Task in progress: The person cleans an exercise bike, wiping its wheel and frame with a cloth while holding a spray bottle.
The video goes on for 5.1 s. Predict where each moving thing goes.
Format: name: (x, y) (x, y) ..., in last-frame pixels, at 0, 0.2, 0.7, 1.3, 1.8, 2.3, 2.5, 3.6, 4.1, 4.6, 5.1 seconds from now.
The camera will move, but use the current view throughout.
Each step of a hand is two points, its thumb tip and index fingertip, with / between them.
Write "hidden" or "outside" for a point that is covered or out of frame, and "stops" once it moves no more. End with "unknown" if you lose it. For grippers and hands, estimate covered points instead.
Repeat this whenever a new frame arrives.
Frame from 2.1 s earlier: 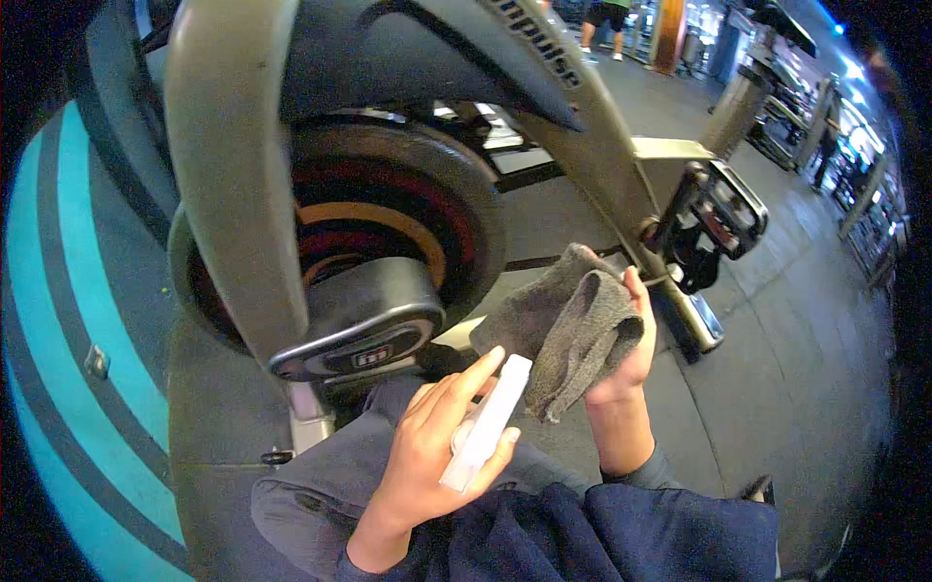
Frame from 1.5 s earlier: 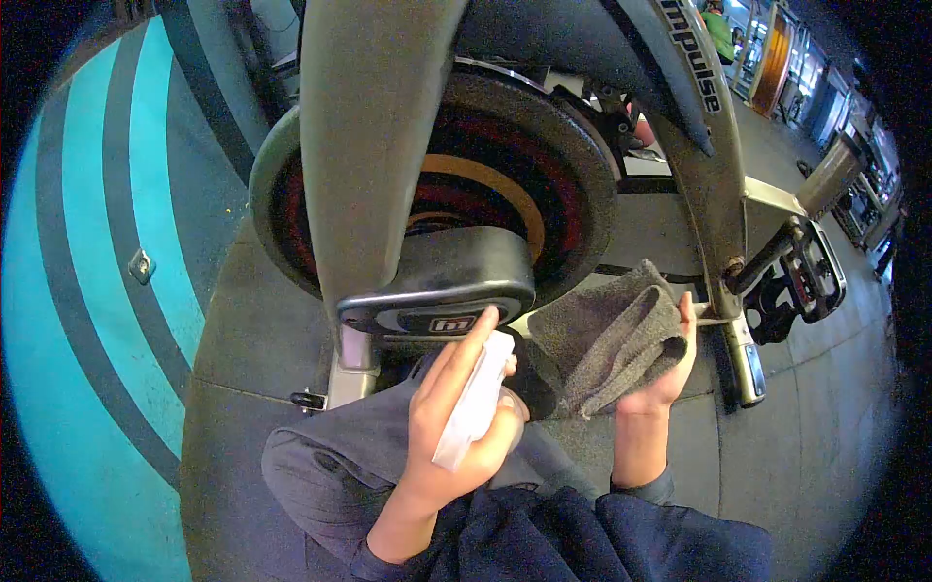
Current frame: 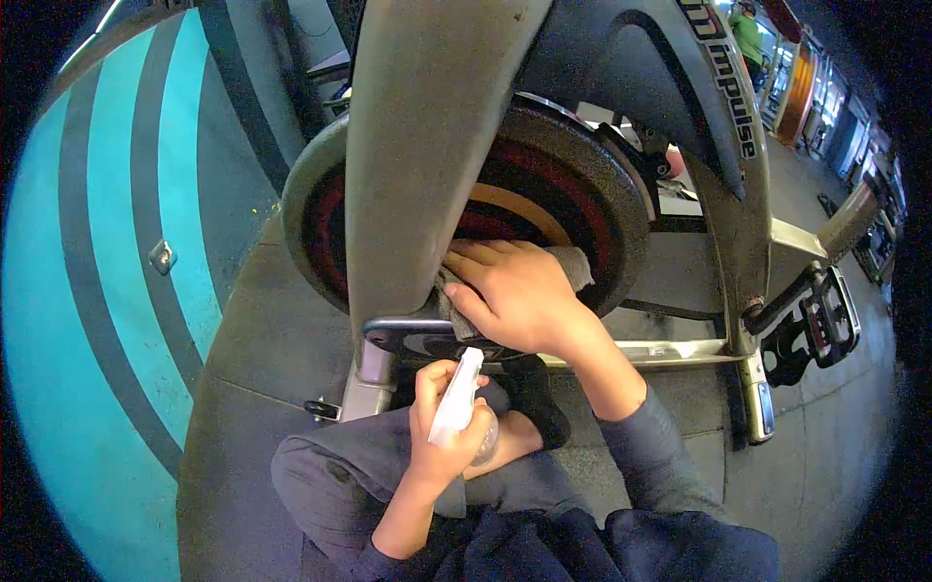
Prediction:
gray cleaning cloth: (517, 284) (529, 290) (519, 292) (545, 325) (532, 282) (547, 300) (543, 292) (544, 311) (552, 297) (530, 324) (529, 299)
clear spray bottle with white nozzle: (460, 404) (449, 408) (440, 413) (450, 415) (469, 417) (475, 415) (477, 415) (467, 416) (467, 414) (464, 416) (460, 419)
left hand: (479, 400)/(456, 366) (469, 404)/(446, 369) (460, 404)/(438, 370) (471, 414)/(449, 377) (486, 417)/(467, 380) (492, 415)/(474, 377) (493, 414)/(476, 376) (486, 413)/(467, 377) (484, 413)/(467, 376) unknown
right hand: (452, 293)/(450, 260) (476, 301)/(474, 259) (441, 357)/(446, 269) (524, 391)/(503, 323) (499, 295)/(490, 261) (530, 335)/(535, 279) (517, 293)/(530, 246) (523, 356)/(533, 300) (486, 291)/(488, 252) (511, 355)/(499, 301) (468, 333)/(464, 282)

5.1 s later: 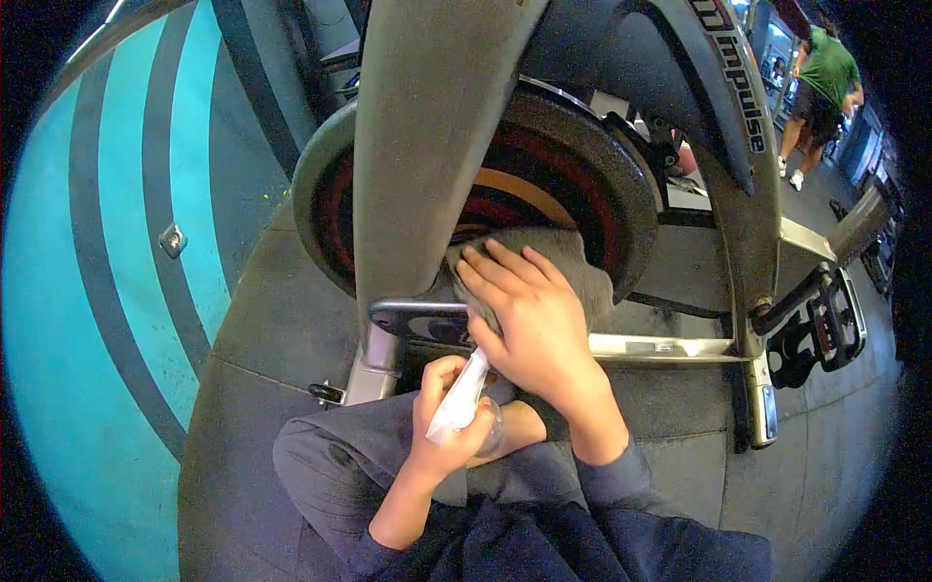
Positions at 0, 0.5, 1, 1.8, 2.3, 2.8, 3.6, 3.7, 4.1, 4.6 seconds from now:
clear spray bottle with white nozzle: (463, 403) (448, 396) (455, 405) (440, 400) (456, 405) (456, 404) (456, 401) (454, 400) (453, 415) (458, 414)
left hand: (485, 401)/(464, 363) (470, 390)/(447, 354) (477, 405)/(456, 366) (462, 398)/(439, 362) (475, 400)/(455, 366) (475, 401)/(454, 366) (479, 399)/(455, 362) (476, 398)/(453, 361) (475, 409)/(451, 378) (474, 414)/(453, 377)
right hand: (474, 316)/(471, 265) (432, 308)/(445, 255) (487, 351)/(473, 309) (482, 350)/(476, 300) (437, 294)/(451, 241) (460, 315)/(462, 269) (454, 313)/(461, 262) (438, 296)/(454, 238) (478, 346)/(479, 285) (441, 309)/(453, 241)

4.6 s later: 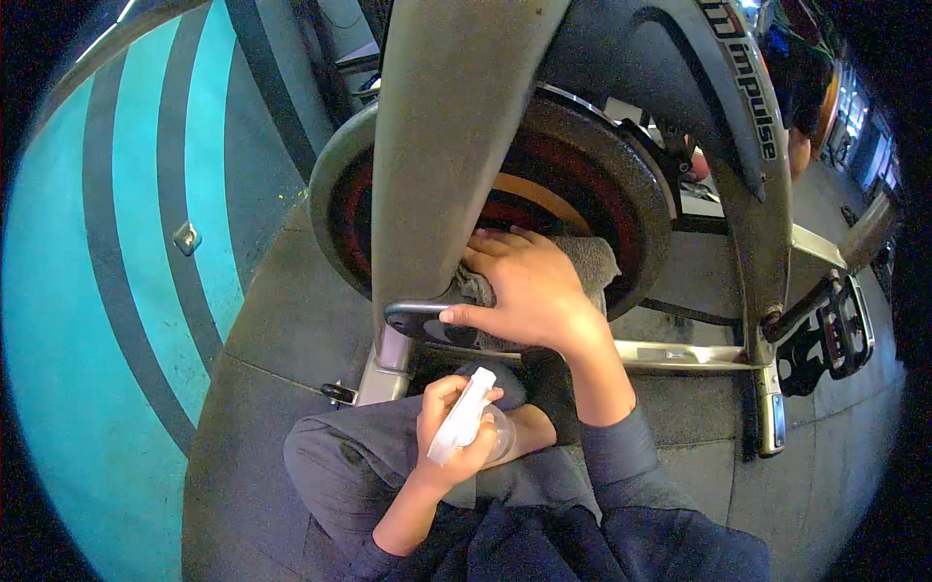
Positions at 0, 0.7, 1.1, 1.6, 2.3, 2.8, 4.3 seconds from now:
gray cleaning cloth: (542, 284) (544, 281) (544, 295) (541, 280) (528, 279) (521, 277) (577, 327)
right hand: (454, 314)/(467, 247) (447, 311)/(461, 249) (468, 339)/(476, 281) (436, 314)/(452, 250) (486, 339)/(461, 312) (481, 284)/(491, 264) (572, 342)/(587, 290)

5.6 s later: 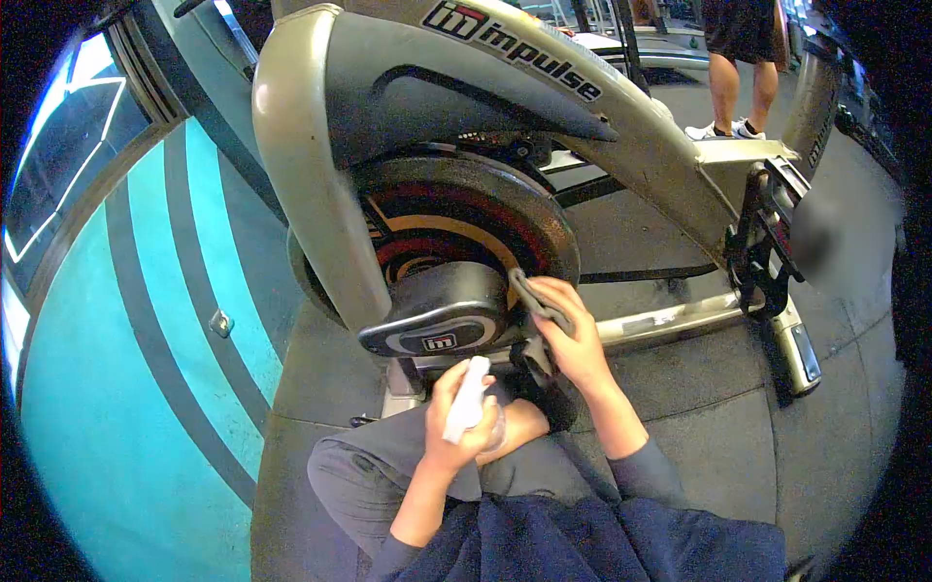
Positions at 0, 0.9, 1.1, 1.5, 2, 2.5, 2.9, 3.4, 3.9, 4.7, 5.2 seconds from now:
gray cleaning cloth: (536, 313) (505, 301) (504, 294) (527, 299) (520, 307) (534, 367) (548, 391) (545, 385) (496, 213) (513, 221) (448, 203)
clear spray bottle with white nozzle: (470, 403) (480, 388) (480, 385) (477, 390) (481, 392) (475, 387) (441, 388) (433, 370) (466, 379) (476, 385) (475, 383)
left hand: (492, 400)/(465, 361) (495, 391)/(476, 352) (496, 389)/(475, 349) (496, 394)/(472, 353) (496, 394)/(471, 352) (492, 392)/(463, 348) (461, 384)/(417, 342) (454, 369)/(401, 317) (488, 383)/(447, 332) (495, 388)/(456, 341) (496, 385)/(457, 340)
right hand: (536, 319)/(528, 284) (503, 303)/(495, 286) (504, 297)/(496, 279) (529, 304)/(517, 281) (526, 312)/(510, 289) (534, 350)/(526, 330) (564, 363)/(556, 347) (567, 353)/(561, 338) (453, 268)/(443, 223) (484, 246)/(456, 227) (393, 235)/(376, 219)

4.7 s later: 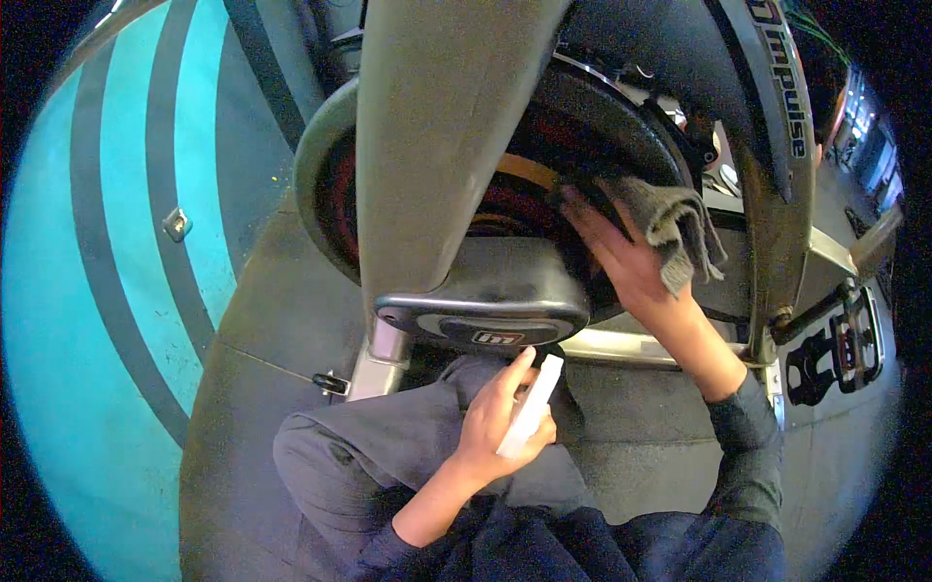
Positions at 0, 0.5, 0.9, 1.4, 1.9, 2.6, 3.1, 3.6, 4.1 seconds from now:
gray cleaning cloth: (648, 226) (580, 166) (646, 244) (584, 179) (654, 234) (651, 223) (584, 180) (626, 199) (607, 194)
clear spray bottle with white nozzle: (530, 407) (530, 405) (505, 419) (501, 415) (508, 416) (502, 424) (502, 411) (513, 412) (524, 430)
left hand: (546, 410)/(522, 348) (548, 408)/(523, 346) (532, 420)/(501, 365) (524, 419)/(492, 360) (532, 416)/(502, 362) (528, 423)/(494, 371) (524, 416)/(492, 355) (535, 416)/(511, 357) (542, 426)/(523, 375)
right hand: (596, 239)/(568, 199) (489, 178)/(459, 144) (608, 254)/(576, 213) (505, 184)/(471, 144) (601, 250)/(573, 214) (597, 244)/(567, 206) (526, 222)/(494, 186) (567, 234)/(535, 203) (550, 237)/(522, 209)

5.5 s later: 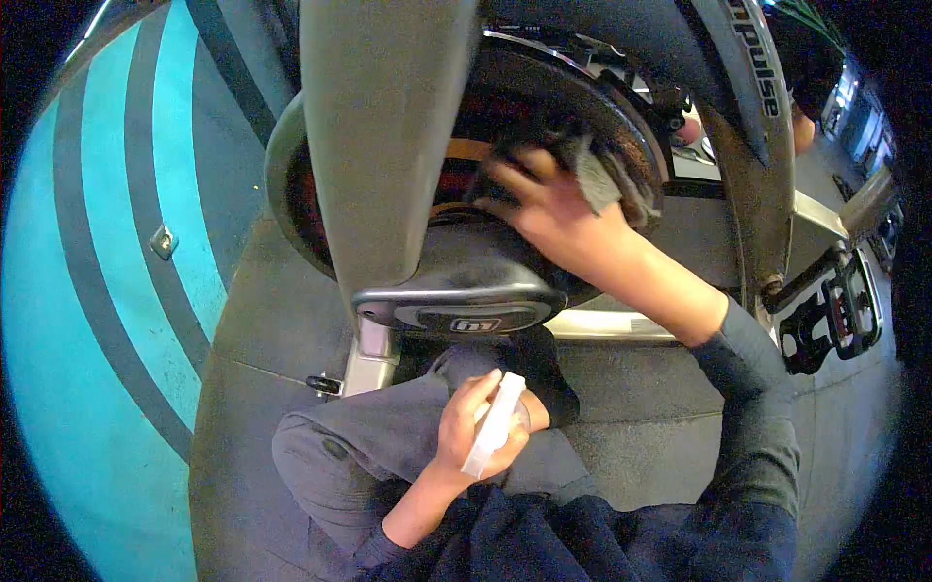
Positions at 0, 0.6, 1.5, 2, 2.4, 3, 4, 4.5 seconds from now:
gray cleaning cloth: (575, 172) (581, 163) (547, 150) (506, 148) (571, 156) (539, 158) (514, 161) (532, 159)
left hand: (521, 418)/(492, 376) (529, 417)/(503, 375) (530, 423)/(509, 386) (527, 417)/(498, 373) (528, 418)/(506, 380) (523, 417)/(492, 372) (526, 417)/(499, 378) (517, 412)/(485, 370)
right hand: (514, 217)/(485, 197) (532, 220)/(509, 201) (511, 219)/(484, 199) (431, 198)/(407, 177) (518, 218)/(496, 198) (471, 214)/(452, 191) (443, 195)/(408, 166) (455, 205)/(436, 184)

